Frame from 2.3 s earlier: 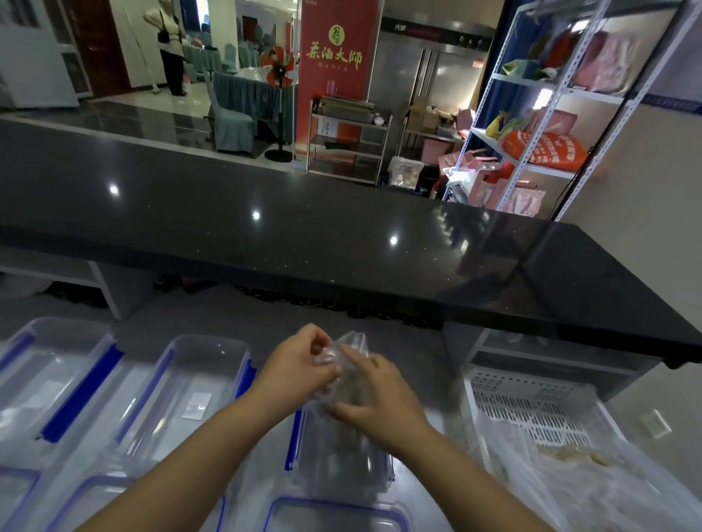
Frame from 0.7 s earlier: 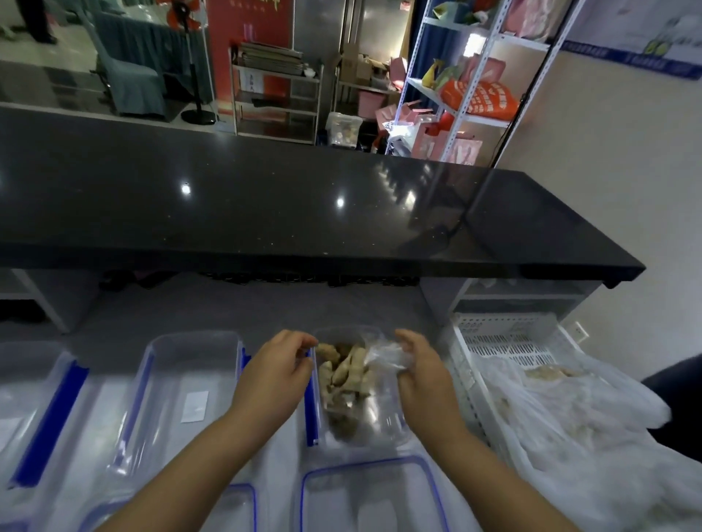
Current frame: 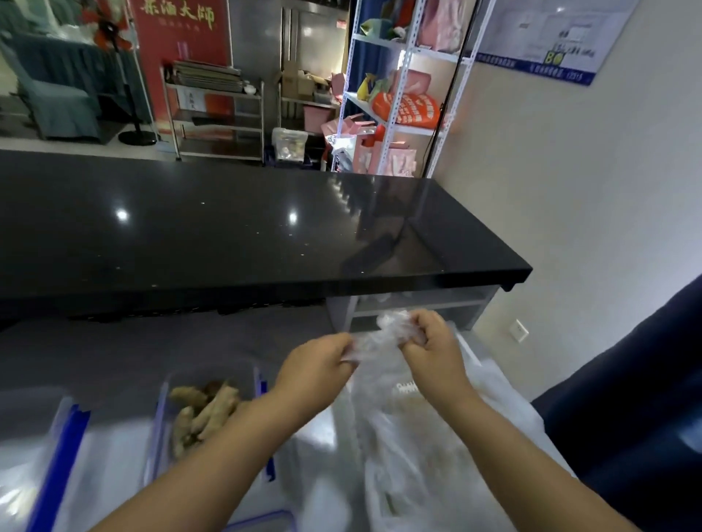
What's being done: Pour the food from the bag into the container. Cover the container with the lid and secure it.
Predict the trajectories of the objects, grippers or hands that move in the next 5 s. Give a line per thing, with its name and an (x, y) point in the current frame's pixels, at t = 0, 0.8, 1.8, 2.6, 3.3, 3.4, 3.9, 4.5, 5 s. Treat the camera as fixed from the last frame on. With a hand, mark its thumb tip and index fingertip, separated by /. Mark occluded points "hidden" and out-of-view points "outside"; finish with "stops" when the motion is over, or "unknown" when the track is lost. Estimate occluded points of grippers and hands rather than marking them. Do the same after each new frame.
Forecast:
thin clear plastic bag: (382, 346) (393, 360) stops
clear lid with blue rim and label: (261, 523) (261, 523) (261, 523) (202, 509) (210, 412) (209, 414) (207, 425) (215, 424) (208, 448)
left hand: (356, 357)/(347, 361) (369, 392)/(373, 381) outside outside (166, 437)/(159, 417) (163, 434)/(161, 408) (169, 424)/(166, 410) (177, 420)/(180, 408) (164, 450)/(134, 445)
right hand: (399, 338)/(398, 333) (410, 361)/(407, 351) (290, 525)/(284, 512) outside (215, 524)/(205, 512) (204, 528)/(205, 493) (233, 423)/(242, 388) (237, 426)/(245, 392) (235, 452)/(256, 435)

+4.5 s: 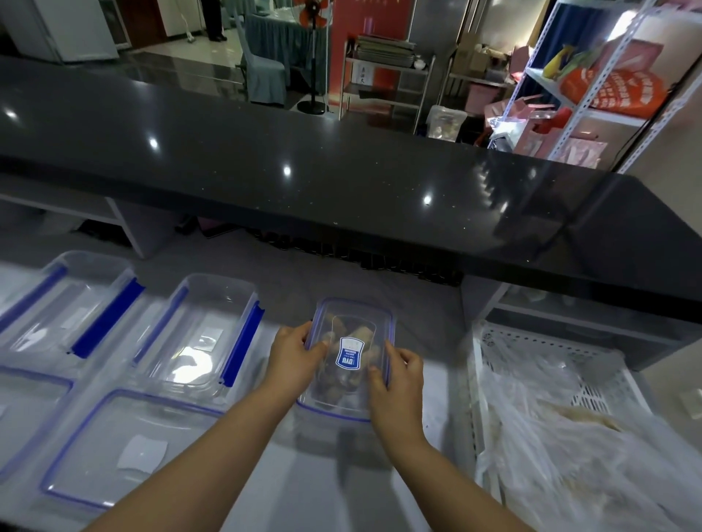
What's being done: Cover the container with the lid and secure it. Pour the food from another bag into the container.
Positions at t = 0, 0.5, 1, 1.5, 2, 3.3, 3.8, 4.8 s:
clear lid with blue rim and label: (349, 356) (341, 373) (343, 374) (342, 373) (345, 385) stops
white translucent plastic bag with handles: (587, 450) (587, 450) (587, 450) (587, 450) (587, 450) (689, 397) (362, 384) (21, 298)
pile of yellow food strips: (581, 419) (581, 419) (581, 419) (581, 419) hidden (636, 437) (351, 428) (88, 319)
left hand: (328, 339)/(330, 332) (315, 359)/(292, 347) (316, 357)/(315, 332) (313, 359)/(311, 338) (496, 458)/(490, 413) outside (360, 232)/(349, 251) outside
right hand: (373, 364)/(383, 339) (367, 384)/(385, 378) (366, 383)/(377, 359) (368, 381)/(373, 356) (583, 496)/(573, 469) outside (421, 291)/(424, 251) (139, 234)/(122, 241)

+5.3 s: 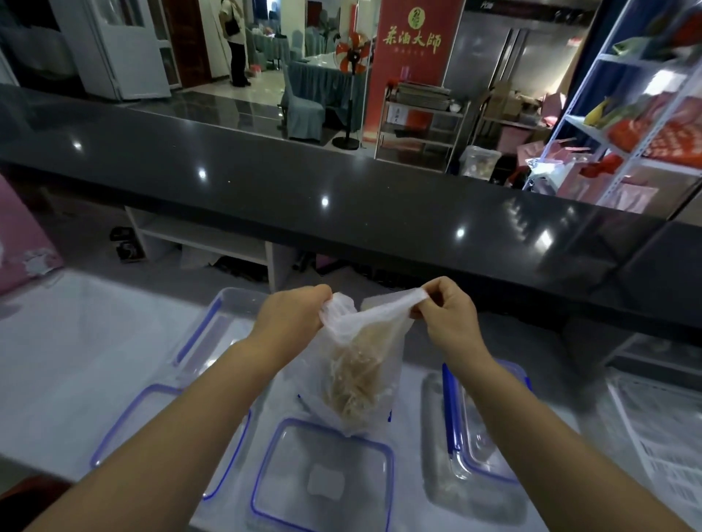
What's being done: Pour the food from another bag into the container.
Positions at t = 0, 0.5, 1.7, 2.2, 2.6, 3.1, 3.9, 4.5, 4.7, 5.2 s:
white translucent plastic bag with handles: (356, 356) (362, 361) (354, 345) (351, 349) (367, 331) (365, 335) (359, 366) (361, 351) (360, 351) (339, 386)
pile of yellow food strips: (355, 378) (354, 391) (351, 383) (349, 382) (367, 361) (362, 367) (362, 384) (365, 379) (364, 379) (361, 371)
left hand: (325, 304)/(321, 305) (338, 342)/(346, 334) (346, 340)/(351, 340) (342, 332)/(352, 333) (352, 304)/(359, 319) (368, 348)/(376, 271) (353, 364)/(360, 359) (375, 317)/(381, 309) (370, 315)/(367, 319) (349, 367)/(343, 362)
right hand: (416, 295)/(413, 296) (373, 395)/(379, 335) (417, 335)/(419, 321) (391, 320)/(387, 326) (419, 277)/(412, 286) (406, 273)/(388, 282) (374, 361)/(381, 330) (403, 306)/(392, 306) (398, 304)/(390, 310) (369, 354)/(360, 339)

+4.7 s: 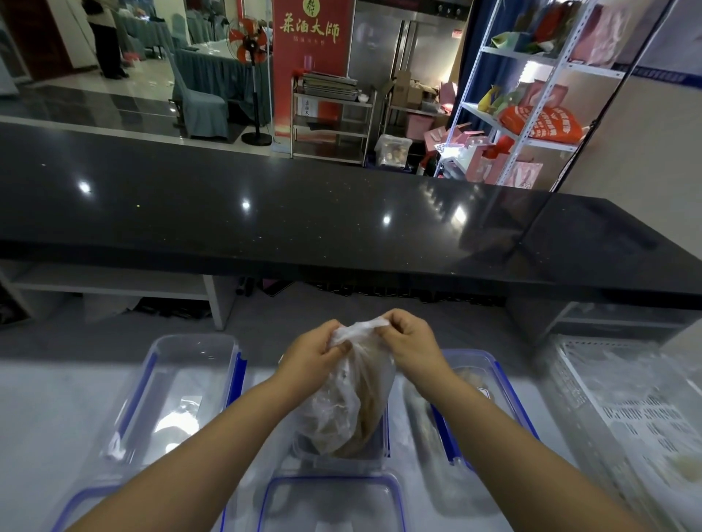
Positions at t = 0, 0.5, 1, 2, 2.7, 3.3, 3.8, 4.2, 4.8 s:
white translucent plastic bag with handles: (349, 384) (332, 428) (343, 381) (334, 403) (337, 408) (334, 400) (334, 406) (334, 430) (344, 413)
pile of yellow food strips: (356, 411) (348, 401) (351, 414) (347, 419) (351, 419) (348, 413) (347, 416) (348, 394) (348, 407)
left hand: (349, 340)/(348, 346) (339, 404)/(329, 398) (344, 334)/(343, 343) (335, 359)/(345, 352) (348, 390)/(358, 354) (341, 346)/(332, 357) (334, 368)/(332, 349) (336, 390)/(345, 389) (340, 383)/(349, 383)
right hand: (378, 323)/(371, 331) (357, 383)/(342, 368) (380, 307)/(378, 324) (342, 433)/(344, 345) (373, 364)/(363, 354) (367, 368)/(381, 378) (351, 369)/(359, 377) (350, 404)/(344, 408) (368, 363)/(367, 364)

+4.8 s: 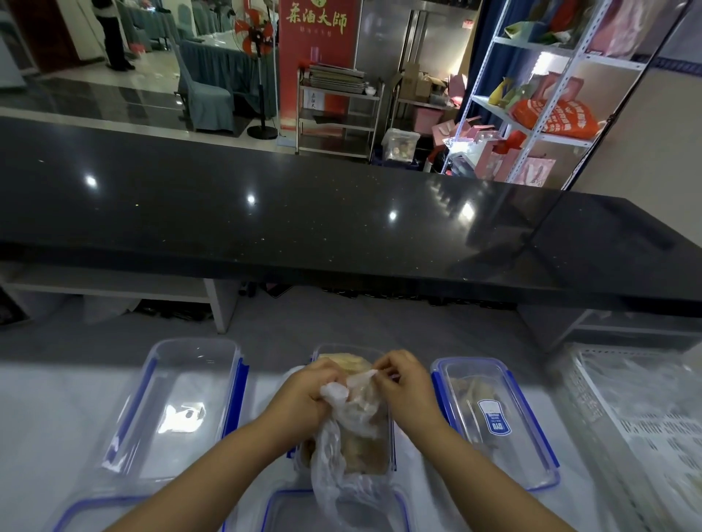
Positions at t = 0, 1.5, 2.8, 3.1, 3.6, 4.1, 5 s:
white translucent plastic bag with handles: (349, 428) (349, 425) (343, 415) (341, 411) (348, 401) (359, 422) (355, 351)
pile of yellow food strips: (353, 422) (359, 408) (355, 397) (349, 396) (355, 419) (358, 405) (359, 408)
left hand: (345, 396)/(355, 397) (350, 407)/(352, 395) (344, 404)/(343, 396) (347, 397)/(358, 389) (335, 377)/(338, 370) (355, 479)/(375, 384) (355, 339)/(351, 333)
right hand: (375, 374)/(373, 376) (379, 420)/(375, 418) (354, 397)/(333, 385) (348, 397)/(349, 362) (372, 389)/(358, 353) (369, 430)/(357, 412) (378, 341)/(366, 320)

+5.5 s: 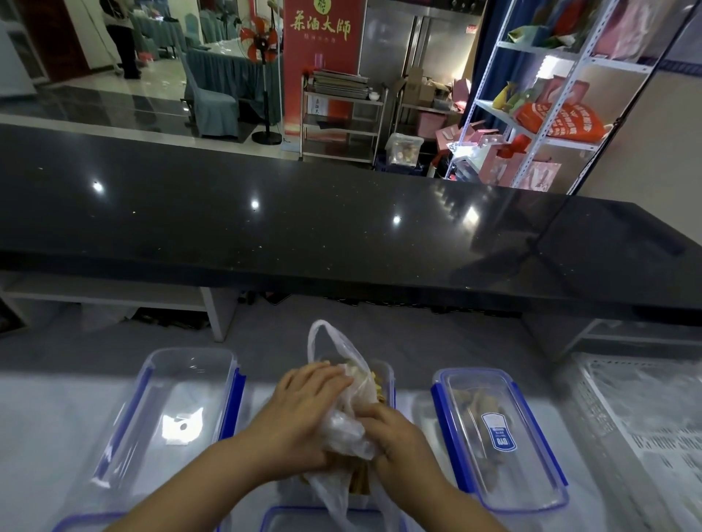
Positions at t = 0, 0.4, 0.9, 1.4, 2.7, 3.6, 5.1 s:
white translucent plastic bag with handles: (347, 422) (345, 427) (334, 434) (319, 439) (328, 428) (342, 373) (400, 407)
left hand: (353, 455)/(354, 371) (340, 459)/(350, 407) (338, 465)/(343, 414) (327, 488)/(321, 422) (339, 421)/(326, 396) (250, 422)/(250, 400) (247, 450)/(257, 438)
right hand: (355, 443)/(337, 413) (338, 447)/(343, 393) (328, 441)/(320, 419) (338, 470)/(329, 442) (330, 451)/(322, 400) (341, 393)/(333, 386) (400, 430)/(393, 410)

